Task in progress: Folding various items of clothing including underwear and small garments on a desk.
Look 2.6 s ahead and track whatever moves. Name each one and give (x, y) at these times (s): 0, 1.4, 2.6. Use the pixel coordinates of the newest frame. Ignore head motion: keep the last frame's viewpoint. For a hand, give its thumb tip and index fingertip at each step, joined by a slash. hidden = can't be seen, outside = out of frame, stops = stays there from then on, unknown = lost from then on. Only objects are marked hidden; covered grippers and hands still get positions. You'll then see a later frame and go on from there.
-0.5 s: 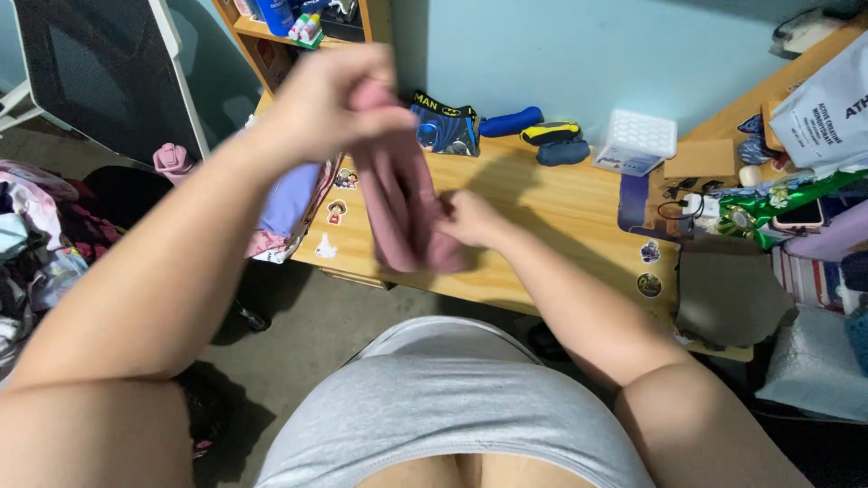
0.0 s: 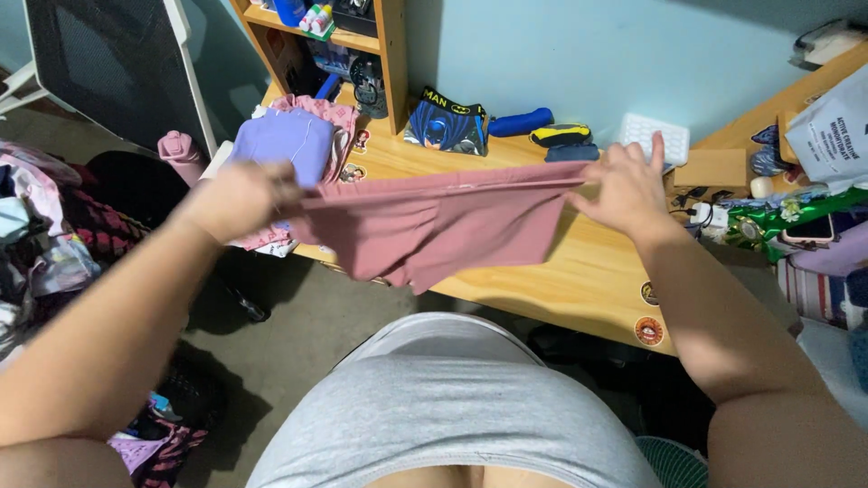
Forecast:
dusty pink shorts: (434, 224) (473, 199) (423, 250)
left hand: (293, 216)/(299, 200) (420, 241)/(418, 219) (379, 313)/(386, 304)
right hand: (567, 199)/(583, 183) (516, 141)/(508, 140) (483, 318)/(480, 305)

